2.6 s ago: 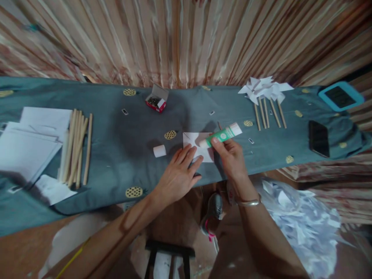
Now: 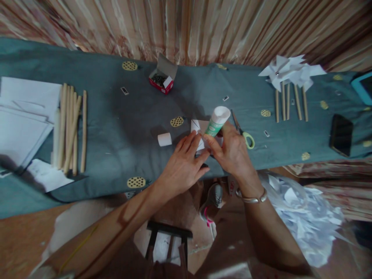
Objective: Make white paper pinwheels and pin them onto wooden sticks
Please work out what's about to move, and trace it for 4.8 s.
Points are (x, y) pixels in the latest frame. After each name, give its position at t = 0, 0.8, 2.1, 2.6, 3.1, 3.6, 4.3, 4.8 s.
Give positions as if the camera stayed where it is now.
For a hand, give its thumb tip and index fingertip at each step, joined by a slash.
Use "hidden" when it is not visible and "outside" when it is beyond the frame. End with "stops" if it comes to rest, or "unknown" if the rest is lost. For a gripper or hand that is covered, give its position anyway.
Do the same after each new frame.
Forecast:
green and white glue stick: (216, 122) (220, 126) (232, 123) (229, 120) (226, 119) (222, 120) (225, 123) (228, 122)
right hand: (205, 134)/(209, 132) (208, 138)/(212, 133) (214, 133)/(220, 131) (212, 131)/(218, 130) (210, 131)/(216, 131) (206, 133)/(214, 133) (210, 136)/(216, 136) (212, 134)/(218, 134)

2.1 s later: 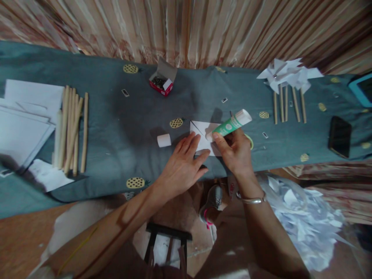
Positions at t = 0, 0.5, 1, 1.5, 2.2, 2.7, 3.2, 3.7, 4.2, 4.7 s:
green and white glue stick: (230, 125) (228, 122) (224, 121) (220, 122) (224, 125) (226, 123) (226, 121) (222, 122) (232, 126) (255, 138)
left hand: (205, 168)/(208, 152) (206, 169)/(208, 152) (205, 168)/(208, 152) (205, 168)/(208, 152) (205, 169)/(208, 152) (205, 169)/(208, 152) (205, 169)/(208, 152) (205, 168)/(208, 152) (204, 168)/(208, 152) (196, 160)/(199, 138)
right hand: (213, 134)/(219, 133) (211, 133)/(217, 131) (208, 132)/(215, 132) (205, 134)/(213, 135) (208, 138)/(215, 137) (210, 135)/(217, 135) (210, 133)/(216, 133) (206, 133)/(214, 135) (217, 135)/(223, 136) (255, 134)/(252, 137)

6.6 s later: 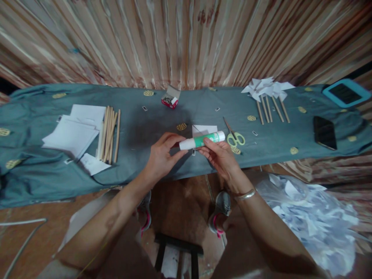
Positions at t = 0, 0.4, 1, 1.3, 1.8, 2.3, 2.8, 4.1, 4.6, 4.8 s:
green and white glue stick: (205, 141) (193, 143) (158, 130) stops
white glue stick cap: (185, 145) (176, 150) (152, 141) (142, 137) stops
white pinwheel paper square: (205, 135) (205, 135) (205, 135) (203, 137) (204, 136) (204, 150) stops
left hand: (188, 150)/(186, 142) (185, 151)/(183, 142) (166, 142)/(162, 127) (197, 151)/(200, 144) (200, 148)/(199, 149) (201, 167)/(203, 163) (202, 167)/(208, 164) (203, 162)/(206, 164) stops
right hand: (203, 139)/(202, 141) (190, 142)/(189, 145) (220, 149)/(214, 138) (216, 149)/(211, 140) (216, 153)/(212, 142) (210, 162)/(209, 162) (210, 160)/(208, 161) (209, 158)/(209, 161) (209, 159)/(204, 154) (211, 159)/(202, 155)

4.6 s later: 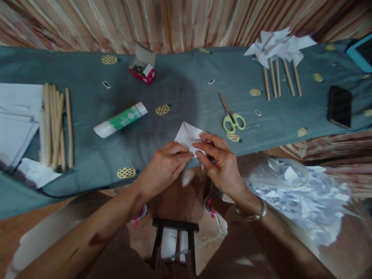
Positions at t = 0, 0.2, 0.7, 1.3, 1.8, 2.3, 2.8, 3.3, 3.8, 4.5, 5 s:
white pinwheel paper square: (191, 140) (191, 141) (192, 138) (181, 141) (179, 141) (184, 143) (184, 143) (182, 142) stops
left hand: (191, 159)/(196, 160) (190, 159)/(195, 160) (189, 161)/(193, 162) (170, 146)/(175, 144) (181, 160)/(182, 156) (179, 164)/(179, 164) (181, 167)/(184, 160) (181, 168)/(184, 166) stops
right hand: (199, 153)/(192, 147) (201, 154)/(191, 148) (199, 159)/(186, 148) (202, 157)/(193, 144) (193, 162)/(190, 148) (195, 161)/(192, 157) (191, 155)/(188, 156) (189, 154)/(187, 155) (189, 154)/(187, 153) (189, 155)/(181, 152) (187, 160)/(176, 153)

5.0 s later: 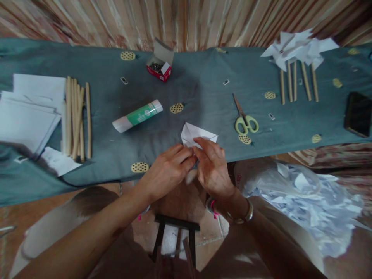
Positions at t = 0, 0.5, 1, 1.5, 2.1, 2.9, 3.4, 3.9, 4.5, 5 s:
white pinwheel paper square: (196, 138) (196, 139) (191, 140) (191, 143) (190, 144) (189, 143) (189, 143) (188, 143) (189, 142) (192, 145)
left hand: (192, 165)/(194, 164) (180, 152)/(185, 150) (190, 160)/(191, 154) (187, 162)/(187, 163) (187, 167)/(191, 161) (189, 168)/(191, 167) (188, 168)/(192, 166) (188, 168)/(192, 166) (188, 167)/(189, 167) (185, 164)/(188, 160)
right hand: (199, 159)/(188, 151) (219, 148)/(208, 138) (208, 157)/(200, 145) (203, 160)/(199, 154) (198, 156)/(196, 158) (195, 152)/(194, 155) (194, 153)/(194, 154) (195, 153)/(192, 151) (194, 160)/(183, 151) (207, 157)/(194, 146)

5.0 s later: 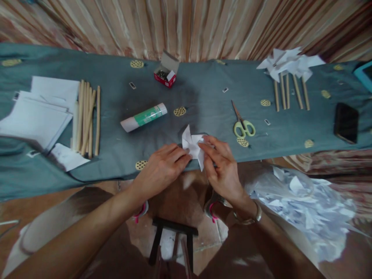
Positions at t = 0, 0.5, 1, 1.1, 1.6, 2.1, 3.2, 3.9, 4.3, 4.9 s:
white pinwheel paper square: (194, 146) (194, 142) (189, 143) (189, 143) (191, 144) (190, 143) (189, 143) (189, 143) (190, 143) (185, 149)
left hand: (186, 163)/(189, 160) (182, 150)/(185, 147) (190, 161)/(189, 160) (190, 161)/(188, 160) (189, 166)/(188, 164) (188, 167)/(190, 165) (187, 167)/(190, 165) (187, 167)/(192, 164) (188, 167)/(189, 166) (172, 142)/(178, 141)
right hand: (207, 157)/(196, 147) (211, 154)/(205, 143) (211, 158)/(201, 150) (210, 158)/(201, 151) (199, 157)/(198, 157) (196, 154)/(194, 155) (195, 154)/(194, 155) (196, 155)/(189, 150) (197, 159)/(186, 151) (195, 160)/(186, 153)

